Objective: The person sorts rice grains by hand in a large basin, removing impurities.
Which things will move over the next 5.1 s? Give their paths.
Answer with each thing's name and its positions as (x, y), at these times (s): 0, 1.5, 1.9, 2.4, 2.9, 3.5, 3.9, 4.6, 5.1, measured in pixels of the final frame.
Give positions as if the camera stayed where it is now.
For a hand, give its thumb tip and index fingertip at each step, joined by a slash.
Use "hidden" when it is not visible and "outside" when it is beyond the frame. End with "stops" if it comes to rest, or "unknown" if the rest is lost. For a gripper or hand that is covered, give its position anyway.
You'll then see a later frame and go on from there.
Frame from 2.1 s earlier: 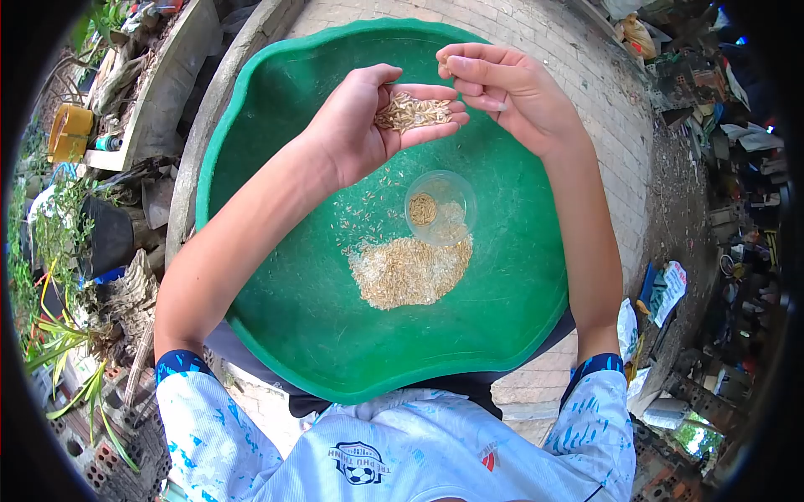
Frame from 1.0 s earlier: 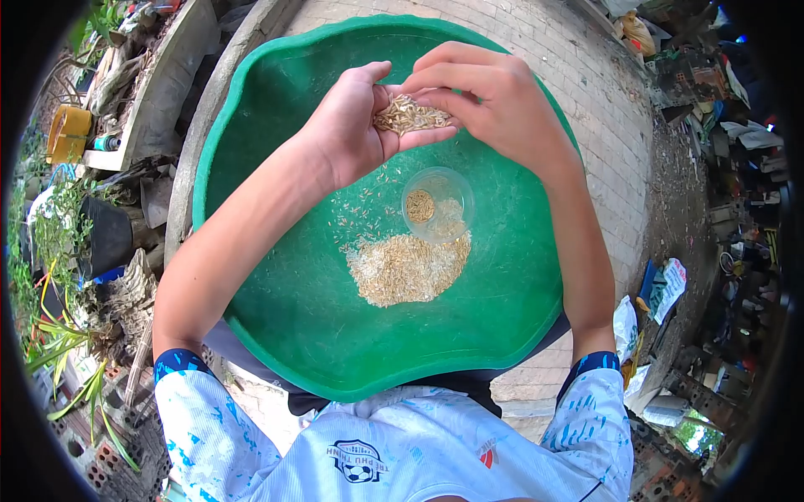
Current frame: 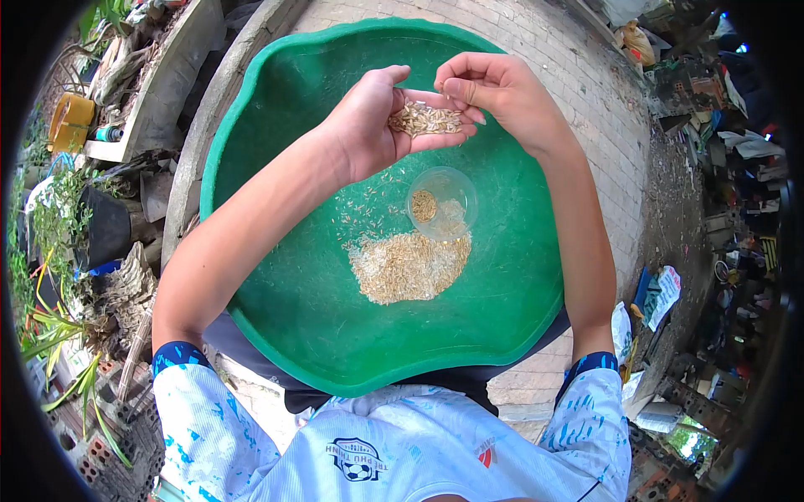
handful of unhusked rice grains: (425, 119) (403, 106) (415, 101) (418, 104) (409, 98) (406, 105) (410, 110) (420, 111) (403, 89)
left hand: (406, 70)/(458, 108) (391, 64)/(436, 92) (395, 55)/(443, 85) (402, 59)/(452, 92) (399, 55)/(441, 83) (396, 68)/(438, 94) (402, 71)/(437, 97) (409, 68)/(453, 98) (389, 48)/(441, 70)
right hand: (443, 88)/(439, 92) (437, 107)/(433, 100) (467, 53)/(444, 62) (454, 70)/(445, 66) (456, 185)/(452, 180) (455, 114)/(446, 100) (450, 109)/(449, 98) (485, 66)/(466, 62) (471, 187)/(463, 185)

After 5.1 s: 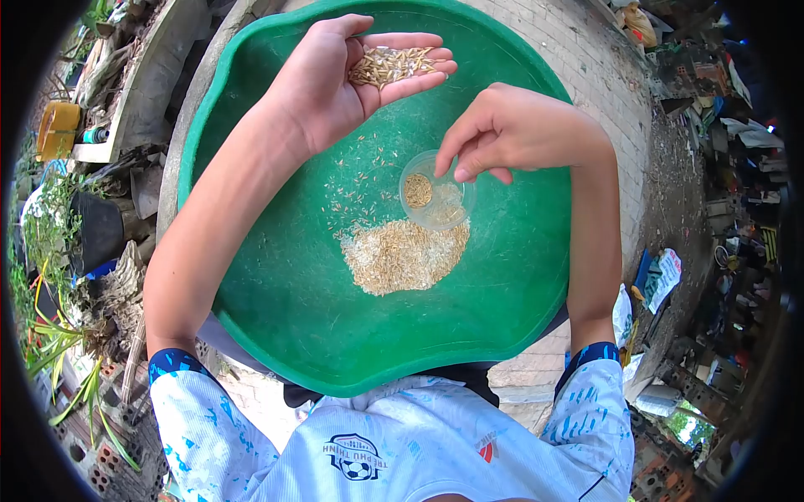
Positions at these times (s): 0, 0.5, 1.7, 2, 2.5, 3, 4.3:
right hand: (468, 175)/(459, 173) (452, 77)/(443, 64) (463, 115)/(453, 105) (457, 59)/(444, 44) (448, 57)/(438, 44) (461, 110)/(450, 102) (451, 45)/(440, 42)

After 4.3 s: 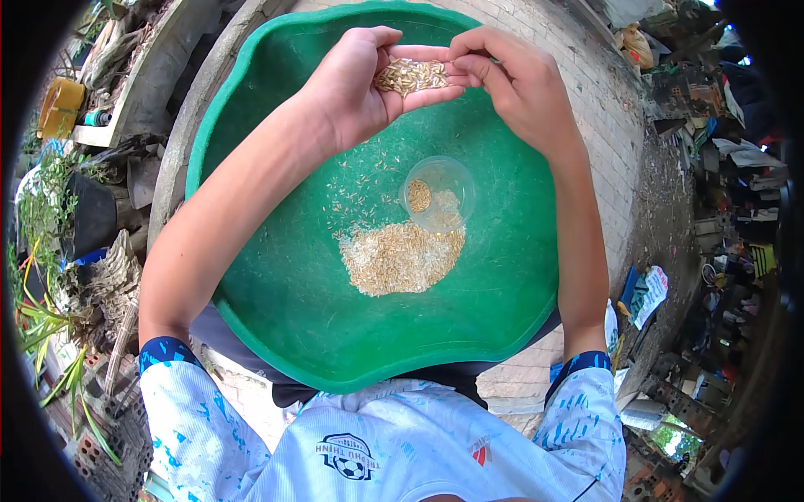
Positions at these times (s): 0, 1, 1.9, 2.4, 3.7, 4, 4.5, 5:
handful of unhusked rice grains: (410, 77) (410, 75) (412, 72) (412, 79) (396, 67) (388, 80) (390, 85) (418, 92)
left hand: (399, 35)/(445, 58) (394, 34)/(446, 55) (394, 32)/(447, 50) (400, 37)/(446, 55) (380, 27)/(433, 41) (382, 38)/(434, 52) (387, 43)/(429, 57) (398, 45)/(447, 68)
right hand: (468, 58)/(458, 55) (468, 69)/(466, 63) (467, 70)/(466, 65) (472, 74)/(469, 67) (445, 89)/(441, 78) (423, 93)/(410, 78) (419, 86)/(409, 72) (479, 39)/(449, 42)

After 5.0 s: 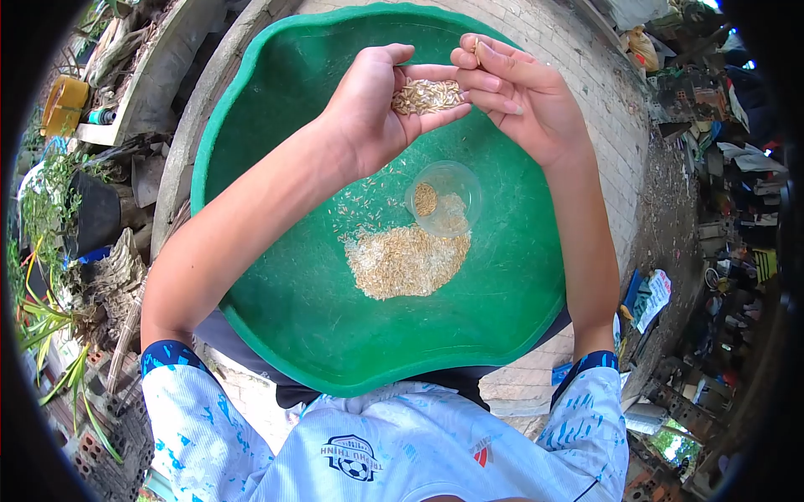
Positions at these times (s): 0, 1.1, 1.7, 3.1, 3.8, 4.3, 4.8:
handful of unhusked rice grains: (427, 97) (402, 94) (428, 101) (420, 78) (403, 99) (428, 93) (431, 91)
left hand: (407, 49)/(457, 73) (383, 50)/(456, 73) (400, 53)/(457, 79) (379, 31)/(452, 52) (392, 47)/(453, 70) (396, 42)/(460, 66) (395, 39)/(455, 69)
right hand: (490, 45)/(459, 47) (422, 124)/(407, 109) (451, 75)/(441, 76) (458, 147)/(458, 138) (422, 93)/(413, 79) (463, 50)/(438, 56) (456, 60)/(444, 60)

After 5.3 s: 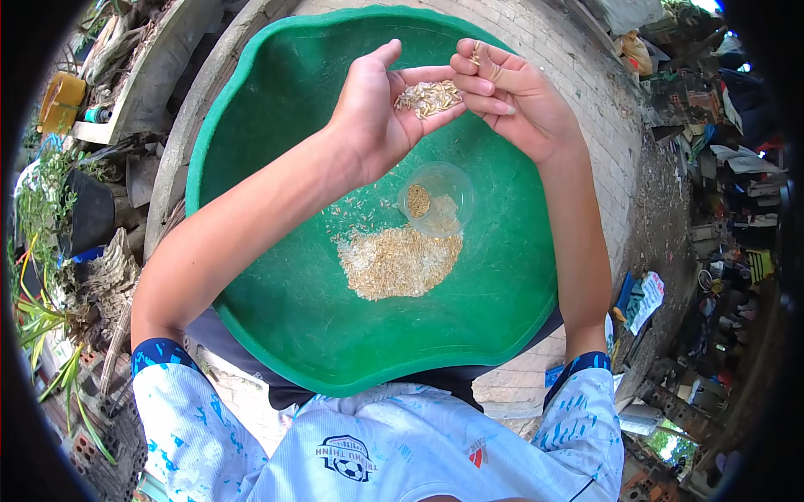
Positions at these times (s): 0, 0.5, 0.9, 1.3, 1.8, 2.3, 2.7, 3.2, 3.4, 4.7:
handful of unhusked rice grains: (428, 98) (429, 96) (430, 97) (421, 87) (416, 82) (409, 88) (399, 95) (427, 91) (427, 91) (420, 80)
left hand: (395, 43)/(453, 75) (398, 42)/(455, 74) (398, 41)/(456, 74) (386, 34)/(450, 63) (382, 31)/(450, 56) (383, 35)/(450, 60) (384, 45)/(449, 70) (390, 39)/(455, 66) (390, 39)/(456, 66) (384, 31)/(450, 57)
right hand: (476, 53)/(451, 53) (464, 63)/(445, 63) (485, 52)/(459, 57) (461, 119)/(449, 128) (452, 113)/(443, 102) (442, 99)/(436, 88) (427, 104)/(417, 96) (472, 51)/(450, 51) (477, 51)/(452, 50) (473, 115)/(459, 120)

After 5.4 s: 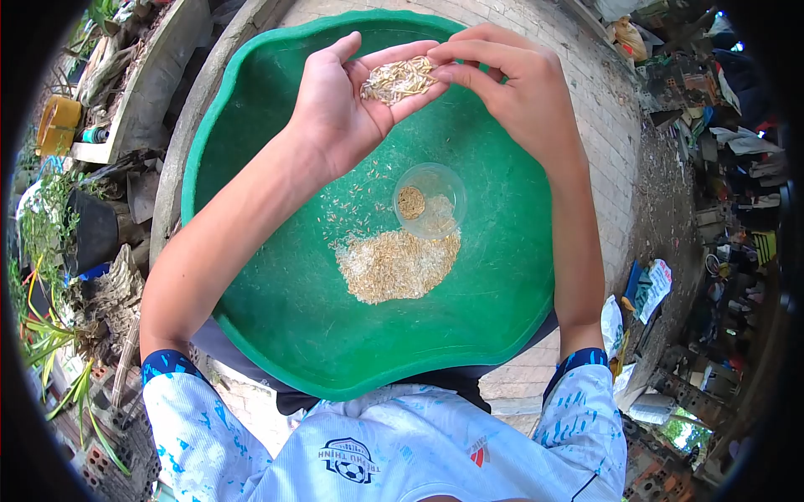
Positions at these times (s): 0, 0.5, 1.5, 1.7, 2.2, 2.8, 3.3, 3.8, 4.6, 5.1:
handful of unhusked rice grains: (398, 79) (395, 86) (391, 75) (389, 74) (393, 91) (404, 93) (407, 95) (408, 96) (399, 86) (400, 93)
left hand: (359, 38)/(432, 50) (358, 45)/(428, 56) (353, 33)/(426, 44) (358, 34)/(423, 43) (369, 52)/(432, 63) (376, 51)/(437, 64) (380, 49)/(441, 67) (378, 50)/(441, 69) (373, 46)/(435, 57) (376, 53)/(436, 67)
right hand: (452, 69)/(441, 53) (434, 76)/(424, 63) (452, 118)/(441, 115) (452, 180)/(441, 171) (436, 97)/(426, 84) (459, 60)/(446, 59) (472, 56)/(451, 56) (459, 69)/(442, 65) (454, 152)/(448, 142) (455, 91)/(448, 84)

